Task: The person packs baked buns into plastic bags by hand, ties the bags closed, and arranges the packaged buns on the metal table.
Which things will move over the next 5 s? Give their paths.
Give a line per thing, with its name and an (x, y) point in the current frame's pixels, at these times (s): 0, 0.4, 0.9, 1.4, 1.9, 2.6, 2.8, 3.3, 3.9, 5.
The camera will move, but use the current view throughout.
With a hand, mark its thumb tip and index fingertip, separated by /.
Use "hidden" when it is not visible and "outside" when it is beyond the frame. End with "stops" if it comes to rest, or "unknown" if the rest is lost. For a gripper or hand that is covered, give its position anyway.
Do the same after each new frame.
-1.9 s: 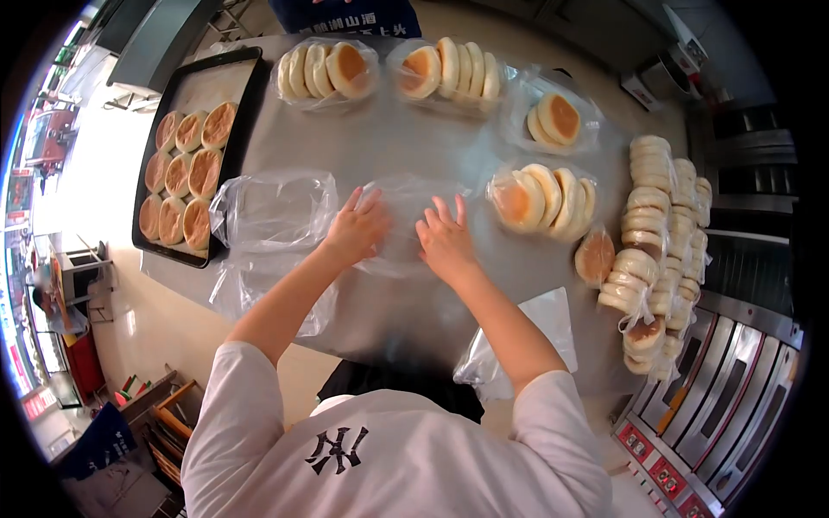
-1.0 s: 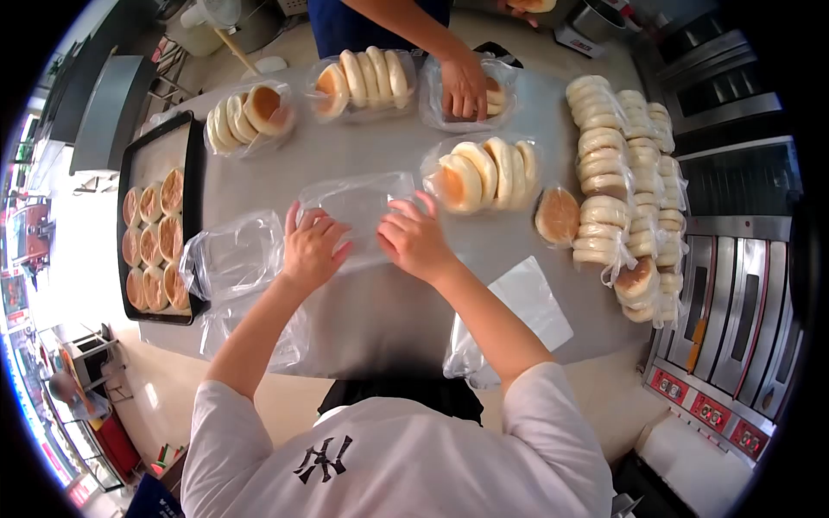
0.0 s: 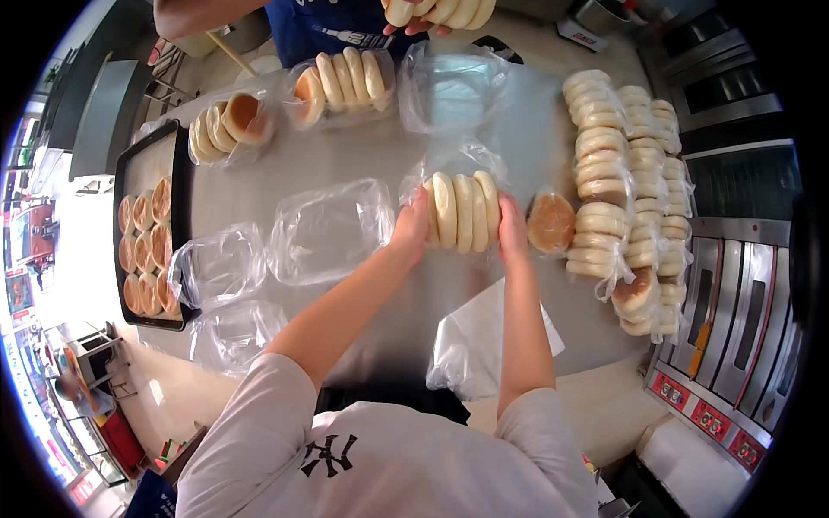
clear plastic bag of buns: (460, 211) (463, 206) (451, 207) (456, 211) (465, 205) (491, 213) (490, 211) (458, 221) (457, 227) (428, 219)
left hand: (416, 187)/(431, 203) (436, 196)/(437, 204) (412, 202)/(413, 207) (404, 203)/(410, 206) (413, 201)/(417, 203) (467, 236)/(422, 189) (476, 231)/(420, 188) (428, 216)/(423, 205) (416, 211)/(427, 208) (386, 214)/(353, 196)
right hand: (504, 193)/(492, 190) (487, 201)/(504, 180) (471, 205)/(466, 184) (445, 210)/(425, 207) (478, 220)/(494, 189) (538, 213)/(563, 210) (534, 204)/(560, 211) (491, 215)/(500, 214) (500, 208)/(493, 201) (486, 222)/(502, 216)

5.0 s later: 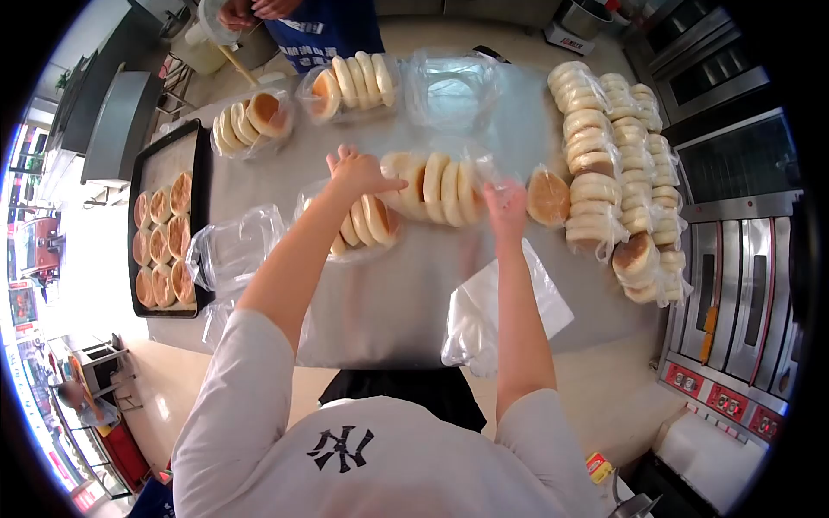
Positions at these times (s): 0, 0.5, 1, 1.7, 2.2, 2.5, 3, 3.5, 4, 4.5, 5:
clear plastic bag of buns: (437, 188) (464, 188) (466, 188) (476, 203) (474, 209) (480, 206) (481, 207) (482, 217) (483, 240) (410, 333) (368, 371)
left hand: (399, 184)/(368, 173) (440, 173)/(424, 176) (429, 188)/(420, 195) (442, 205)/(446, 209) (456, 227)/(455, 226) (456, 225)/(455, 229) (467, 235)/(431, 205) (457, 259)/(467, 254) (431, 257)/(441, 261) (349, 335)/(365, 336) (326, 385)/(342, 383)
right hand: (488, 185)/(501, 183) (492, 188)/(494, 179) (497, 183)/(491, 173) (502, 192)/(498, 172) (503, 199)/(500, 187) (511, 200)/(506, 185) (515, 206)/(508, 206) (551, 223)/(537, 221) (552, 238)/(542, 233) (516, 294)/(501, 295) (400, 396)/(396, 382)

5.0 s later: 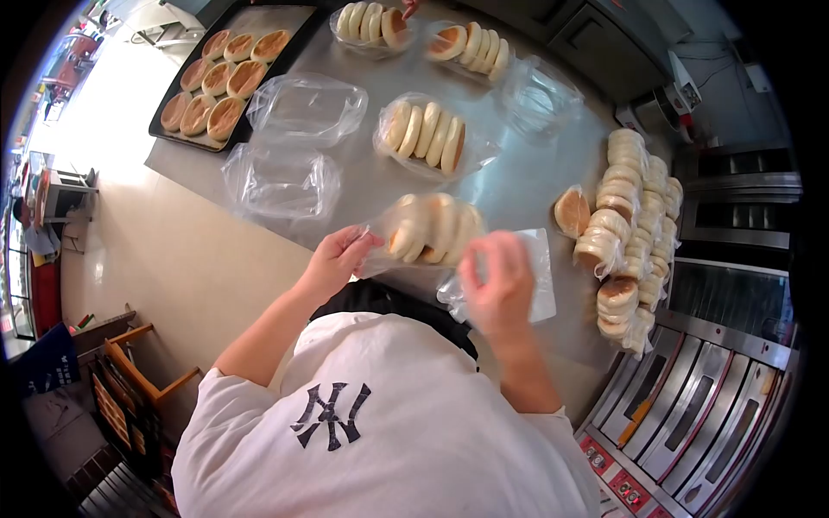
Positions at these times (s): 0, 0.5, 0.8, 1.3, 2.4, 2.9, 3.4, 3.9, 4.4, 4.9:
clear plastic bag of buns: (431, 231) (410, 232) (386, 223) (382, 217) (407, 192) (428, 200) (439, 193) (439, 196) (433, 199) (396, 237)
left hand: (369, 236)/(379, 245) (372, 263)/(381, 274) (375, 250)/(386, 261) (369, 223)/(390, 237) (398, 237)/(397, 201) (440, 231)/(459, 207) (456, 231)/(453, 202) (427, 236)/(429, 224) (443, 220)/(444, 221) (402, 265)/(395, 264)
right hand: (460, 258)/(468, 239) (440, 238)/(483, 217) (397, 234)/(437, 208) (395, 240)/(420, 201) (430, 202)/(466, 181) (446, 250)/(454, 225) (469, 206)/(465, 201) (464, 231)/(468, 225) (446, 221)/(444, 202) (421, 268)/(424, 239)

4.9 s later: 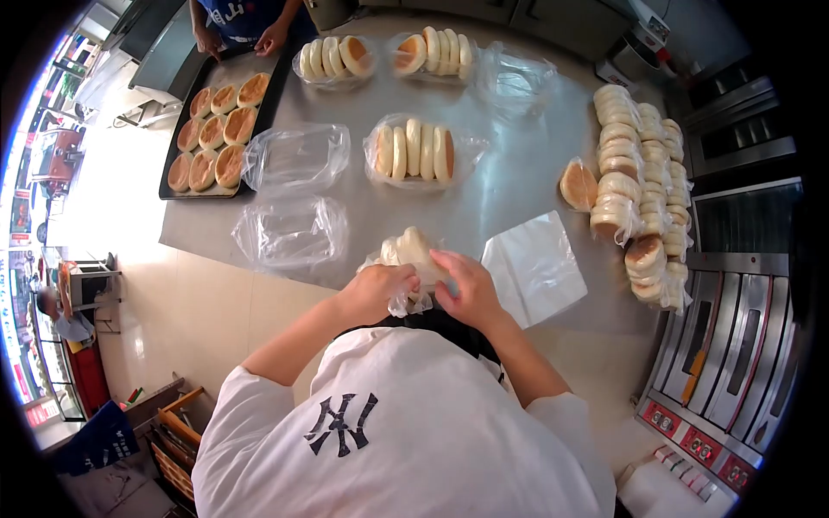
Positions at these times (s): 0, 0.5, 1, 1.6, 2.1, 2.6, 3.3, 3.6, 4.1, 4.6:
left hand: (417, 287)/(411, 287) (414, 282)/(420, 273) (407, 273)/(412, 269) (368, 285)/(363, 285) (403, 282)/(403, 277) (399, 288)/(392, 284) (407, 274)/(401, 266) (397, 240)/(396, 246) (411, 295)/(412, 279) (418, 293)/(416, 284)
right hand: (438, 285)/(433, 256) (432, 311)/(432, 310) (439, 280)/(415, 233) (461, 261)/(464, 267) (438, 230)/(435, 246) (411, 275)/(413, 272) (414, 282)/(420, 279) (406, 285)/(410, 279) (412, 288)/(420, 287) (408, 273)/(423, 272)

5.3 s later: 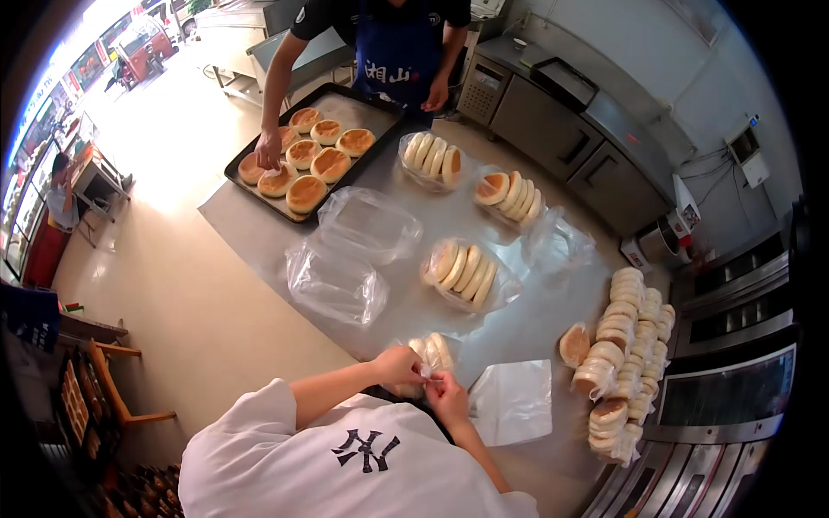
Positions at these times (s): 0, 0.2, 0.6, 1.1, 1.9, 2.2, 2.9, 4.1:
clear plastic bag of buns: (424, 361) (425, 365) (422, 362) (425, 361) (500, 403) (566, 441) (576, 418) (576, 418)
left hand: (420, 381)/(418, 374) (422, 384)/(422, 378) (426, 377)/(433, 369) (410, 373)/(412, 373) (505, 385)/(502, 380) (577, 426)/(562, 419) (565, 420)/(551, 407) (468, 223)/(468, 229)
right hand: (428, 381)/(431, 377) (430, 382)/(437, 375) (436, 370)/(434, 362) (442, 369)/(442, 369) (525, 407)/(527, 405) (590, 442)/(587, 437) (603, 433)/(611, 427) (511, 244)/(508, 245)

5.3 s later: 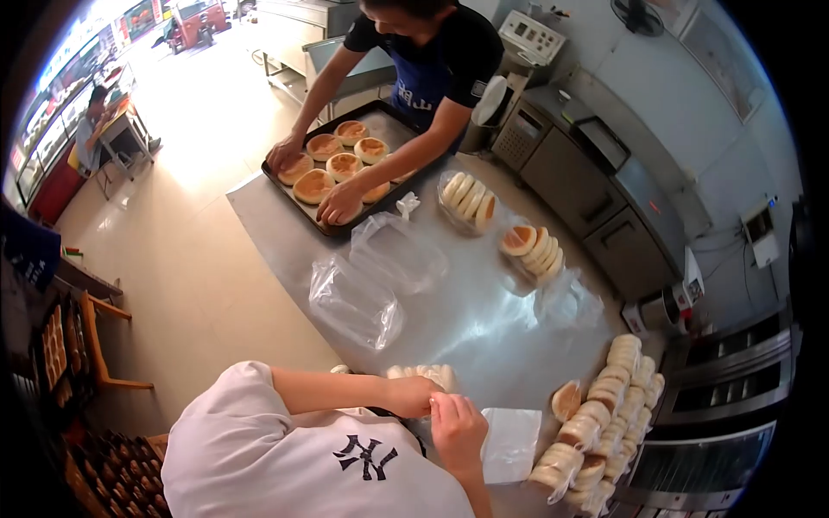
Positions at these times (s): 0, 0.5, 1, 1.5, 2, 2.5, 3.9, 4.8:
clear plastic bag for buns: (422, 386) (419, 394) (409, 397) (411, 395) (413, 384) (426, 382) stops
left hand: (434, 411)/(449, 403) (433, 407)/(440, 406) (411, 399)/(421, 398) (417, 382)/(421, 378) (382, 365)/(373, 371) (430, 387)/(445, 382) (432, 378)/(430, 373) (452, 372)/(456, 357)
right hand: (439, 403)/(440, 398) (446, 408)/(449, 412) (417, 395)/(427, 378) (431, 380)/(430, 373) (452, 395)/(454, 404) (472, 380)/(466, 386) (430, 392)/(429, 390) (427, 389)/(431, 384)

